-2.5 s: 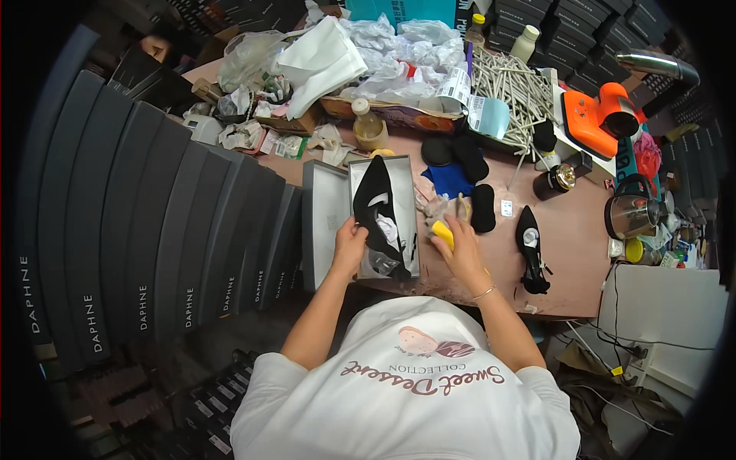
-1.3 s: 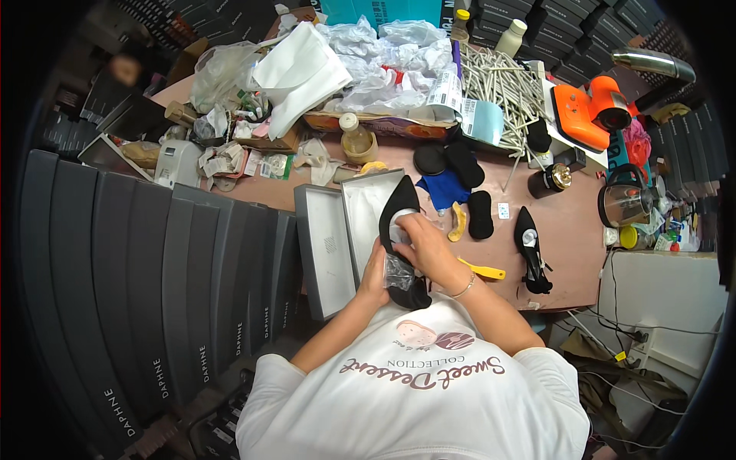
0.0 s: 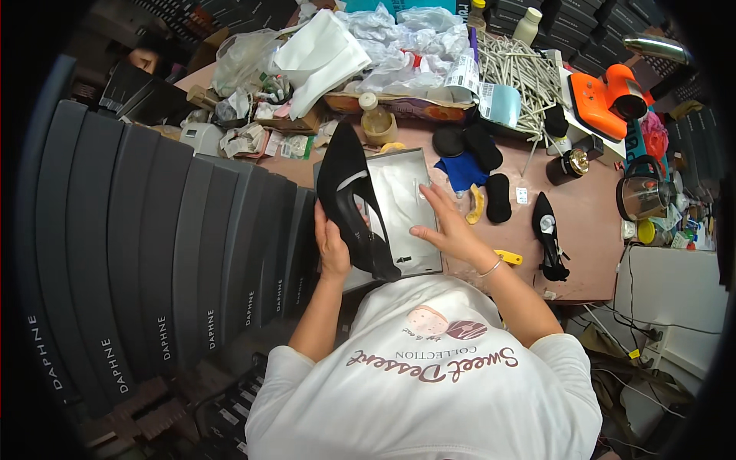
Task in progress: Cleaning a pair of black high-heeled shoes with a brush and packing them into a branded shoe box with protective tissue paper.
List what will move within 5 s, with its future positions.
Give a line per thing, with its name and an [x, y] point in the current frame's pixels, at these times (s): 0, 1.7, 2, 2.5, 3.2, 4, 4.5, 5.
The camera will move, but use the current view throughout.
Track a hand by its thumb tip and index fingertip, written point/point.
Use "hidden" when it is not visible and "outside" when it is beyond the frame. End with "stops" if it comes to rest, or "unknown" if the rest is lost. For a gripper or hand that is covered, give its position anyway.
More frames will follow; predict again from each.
black high-heeled shoe: [352, 201] [398, 245] [344, 207] [354, 201] [369, 227] [467, 194] [412, 204] [366, 192]
black oval sponge: [498, 198] hidden [469, 247] [457, 242] [429, 230] [475, 249] [454, 215] [433, 250]
left hand: [329, 213]/[335, 194] [392, 204]/[408, 215] [355, 187]/[376, 191] [353, 186]/[377, 191] [375, 189]/[399, 195] [398, 213]/[414, 192] [416, 186]/[432, 195] [371, 166]/[387, 178]
right hand: [417, 224]/[421, 190] [411, 252]/[410, 246] [475, 262]/[475, 251] [466, 260]/[463, 252] [450, 243]/[435, 227] [468, 217]/[453, 208] [461, 228]/[458, 207] [443, 267]/[428, 247]

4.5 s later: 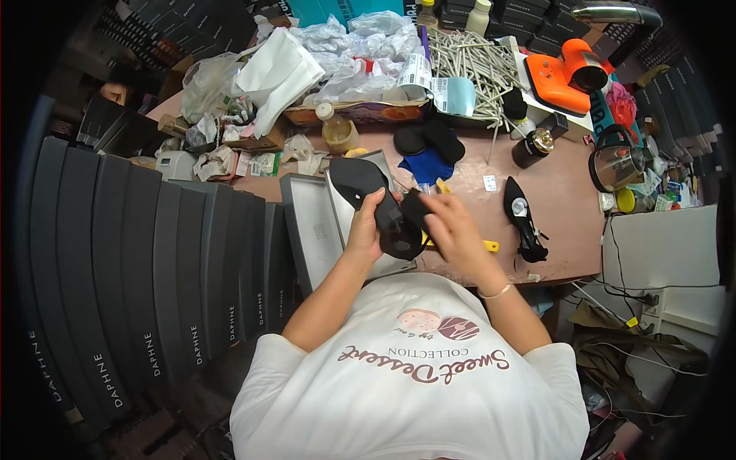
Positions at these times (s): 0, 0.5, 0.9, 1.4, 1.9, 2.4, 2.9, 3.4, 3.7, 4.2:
black high-heeled shoe: [375, 205] [330, 199] [342, 190] [402, 248] [404, 247] [383, 235] [400, 249] [397, 224] [402, 244] [389, 301]
yellow brush: [485, 246] [485, 246] [485, 246] [485, 246] [485, 246] [452, 243] [443, 234] [418, 266] [447, 184] [442, 247]
black oval sponge: [415, 209] [401, 246] [442, 233] [403, 183] [415, 168] [461, 184] stops
left hand: [377, 187]/[394, 193] [331, 172]/[348, 183] [356, 199]/[370, 204] [413, 284]/[413, 280] [413, 291]/[413, 283] [400, 273]/[402, 260] [409, 288]/[407, 282] [387, 274]/[388, 259] [402, 272]/[390, 234] [394, 284]/[401, 288]
right hand: [424, 221]/[419, 201] [414, 262]/[395, 244] [451, 251]/[445, 231] [401, 207]/[410, 201] [420, 177]/[428, 175] [454, 253]/[447, 234] [473, 241]/[455, 218] [460, 226]/[446, 202] [429, 214]/[440, 171] [447, 269]/[453, 233]

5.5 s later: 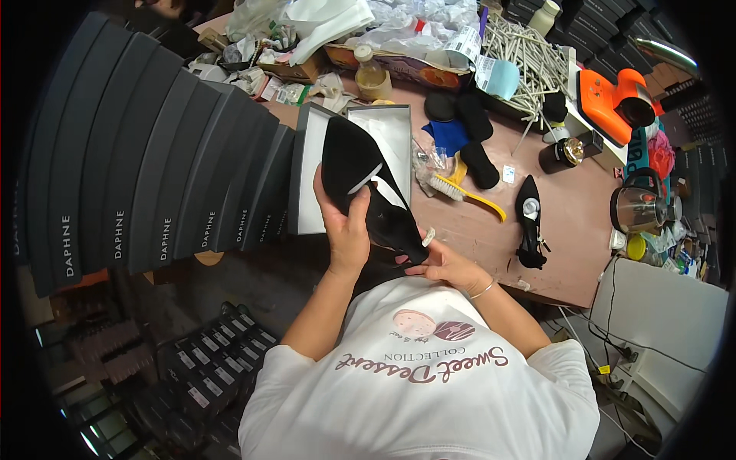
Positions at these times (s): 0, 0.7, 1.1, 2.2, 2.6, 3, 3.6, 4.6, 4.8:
black high-heeled shoe: [366, 190] [460, 224] [479, 220] [423, 231] [390, 277] hidden hidden hidden hidden
white shoe dust bag: [391, 144] [377, 174] [382, 173] [386, 184] [352, 253] [363, 298] [386, 329] [405, 281] [446, 221]
left hand: [362, 189]/[333, 161] [381, 163]/[373, 141] [377, 136]/[373, 136] [336, 229]/[340, 209] [360, 271]/[370, 265] [372, 318]/[384, 323] [387, 353]/[399, 359] [377, 237]/[418, 249] [380, 244]/[408, 247]
right hand: [424, 270]/[405, 234] [440, 271]/[449, 240] [478, 279]/[455, 245] [417, 257]/[416, 221] [380, 300]/[387, 258] [374, 289]/[388, 263] [400, 295]/[409, 276] [385, 328]/[376, 322] [408, 284]/[404, 277]

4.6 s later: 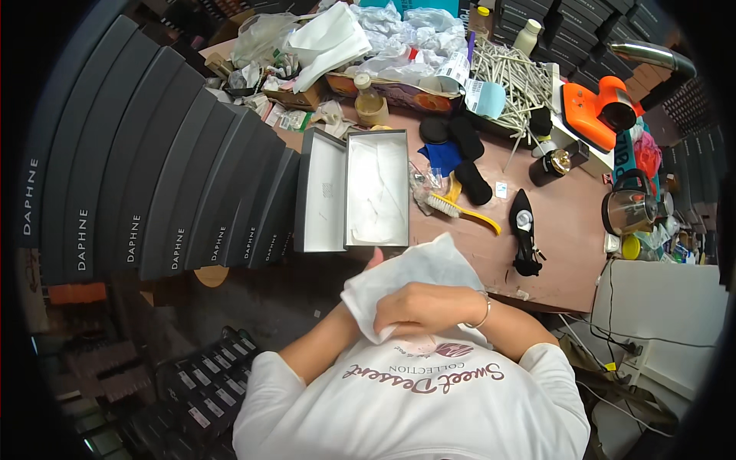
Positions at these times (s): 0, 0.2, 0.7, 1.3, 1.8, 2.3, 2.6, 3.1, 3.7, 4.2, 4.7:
white shoe dust bag: [412, 276] [445, 219] [487, 243] [461, 236] [459, 228] [459, 228] [459, 228] [459, 228] [482, 234] [467, 253] [406, 163]
white shoe dust bag: [377, 193] [377, 193] [379, 183] [318, 184] [344, 258] [361, 256] [347, 247] [341, 246] [337, 234] [327, 228] [321, 229]
striped white tissue paper: hidden hidden hidden [377, 175] [376, 176] [397, 180] [437, 184] [421, 180] [436, 197] stops
left hand: [381, 251]/[419, 262] [383, 258]/[410, 260] [385, 210]/[384, 191] [301, 170]/[306, 169] [371, 239]/[369, 238] [384, 227]/[379, 220] [368, 216]/[364, 204] [344, 199]/[340, 195] [328, 196]/[329, 197] [322, 180]/[323, 184] [311, 175]/[329, 186]
right hand: [393, 333]/[384, 327] [412, 291]/[409, 285] [475, 273]/[479, 259] [469, 278]/[475, 256] [384, 222]/[379, 212] [456, 227]/[457, 221] [467, 247]/[466, 244] [374, 195]/[374, 196] [449, 265]/[456, 252] [470, 270]/[474, 257] [400, 209]/[403, 196]

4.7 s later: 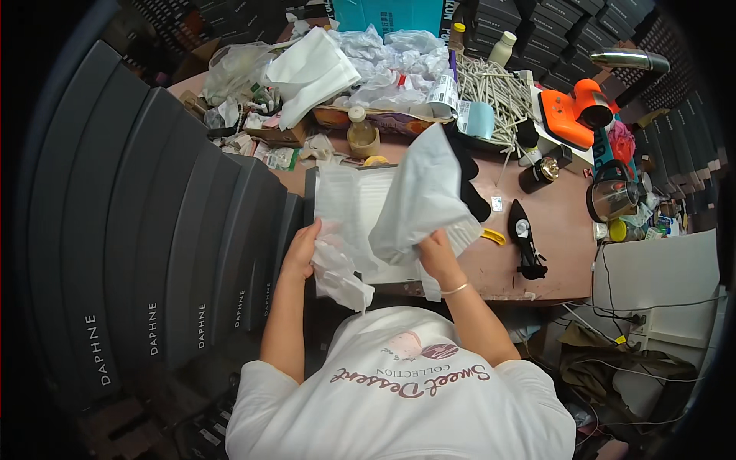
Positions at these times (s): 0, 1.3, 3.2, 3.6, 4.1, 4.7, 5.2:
black high-heeled shoe: [524, 239] [524, 239] [486, 281] [448, 297] [501, 357] [457, 335] [455, 318]
white shoe dust bag: [421, 198] [394, 236] stops
white shoe dust bag: [339, 271] [390, 263] [457, 295] [425, 309] [416, 280] [412, 301] [407, 306]
left hand: [319, 216]/[337, 225] [393, 215]/[392, 200] [449, 283]/[453, 253] [443, 280]/[435, 246] [408, 253]/[401, 247] [397, 313]/[404, 306] [423, 317]/[427, 301]
right hand: [416, 241]/[414, 227] [431, 260]/[435, 217] [486, 334]/[493, 311] [434, 361]/[439, 344] [529, 399]/[510, 369] [464, 337]/[453, 327] [500, 316]/[478, 312]

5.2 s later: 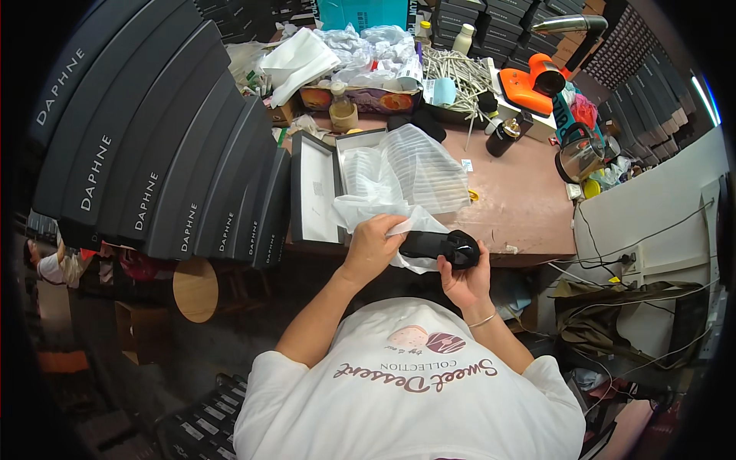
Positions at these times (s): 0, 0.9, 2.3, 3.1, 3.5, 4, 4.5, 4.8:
white shoe dust bag: [385, 224] [443, 175] [374, 179] [366, 179] [354, 158] hidden hidden hidden
striped white tissue paper: [420, 170] [420, 170] [420, 170] [409, 179] [356, 195] [376, 204] [369, 190] [370, 190]
left hand: [401, 235]/[404, 220] [445, 278]/[457, 252] [396, 195]/[373, 189] [378, 188]/[375, 190] [410, 197]/[394, 177] [365, 210]/[364, 216] [352, 230]/[335, 212] [352, 220]/[345, 214]
right hand: [480, 241]/[457, 236] [430, 211]/[426, 192] [446, 237]/[442, 235] [412, 229]/[401, 214] [366, 198]/[355, 182] [346, 173]/[350, 173] [347, 166]/[345, 158] [408, 173]/[408, 168]

